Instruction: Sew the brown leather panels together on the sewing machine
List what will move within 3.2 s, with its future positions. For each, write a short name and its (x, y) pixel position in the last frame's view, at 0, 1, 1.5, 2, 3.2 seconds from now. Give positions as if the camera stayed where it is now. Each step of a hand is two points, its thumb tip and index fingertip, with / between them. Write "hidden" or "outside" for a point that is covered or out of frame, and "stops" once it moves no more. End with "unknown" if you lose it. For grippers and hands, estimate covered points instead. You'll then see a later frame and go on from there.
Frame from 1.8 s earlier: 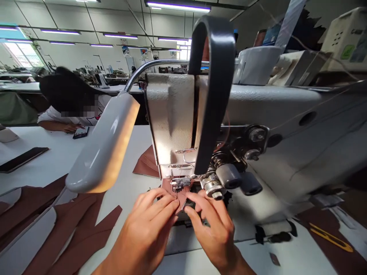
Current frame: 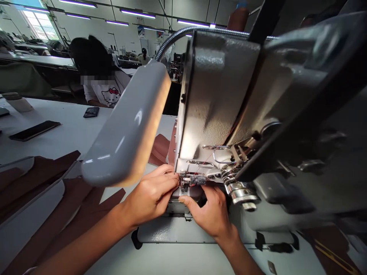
brown leather panel with grey backing: hidden hidden outside (198, 260) (190, 225)

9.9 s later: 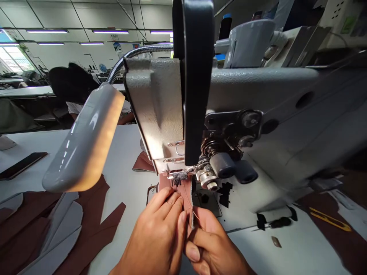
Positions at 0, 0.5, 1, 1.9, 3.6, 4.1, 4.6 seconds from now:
brown leather panel with grey backing: (183, 195) (173, 186) (172, 189) (167, 183) (163, 171) stops
brown leather panel with grey backing: (92, 244) (92, 244) (92, 244) (92, 244) outside outside (204, 273)
left hand: (183, 214)/(192, 209) (179, 211)/(188, 198) (168, 212)/(180, 205) (159, 189)/(172, 189) (62, 254)/(54, 249) outside/(172, 274) (217, 258)/(204, 260)
right hand: (179, 220)/(177, 218) (177, 213)/(167, 210) (187, 198)/(181, 200) (181, 193)/(187, 191) unknown

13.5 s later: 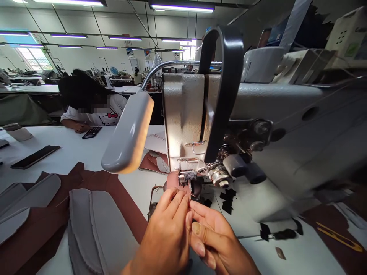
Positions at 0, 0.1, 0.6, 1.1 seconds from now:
left hand: (186, 216)/(195, 201) (186, 214)/(194, 199) (171, 203)/(184, 197) (172, 201)/(182, 195)
right hand: (188, 220)/(176, 206) (188, 217)/(176, 203) (198, 196)/(189, 190) (193, 192)/(187, 190)

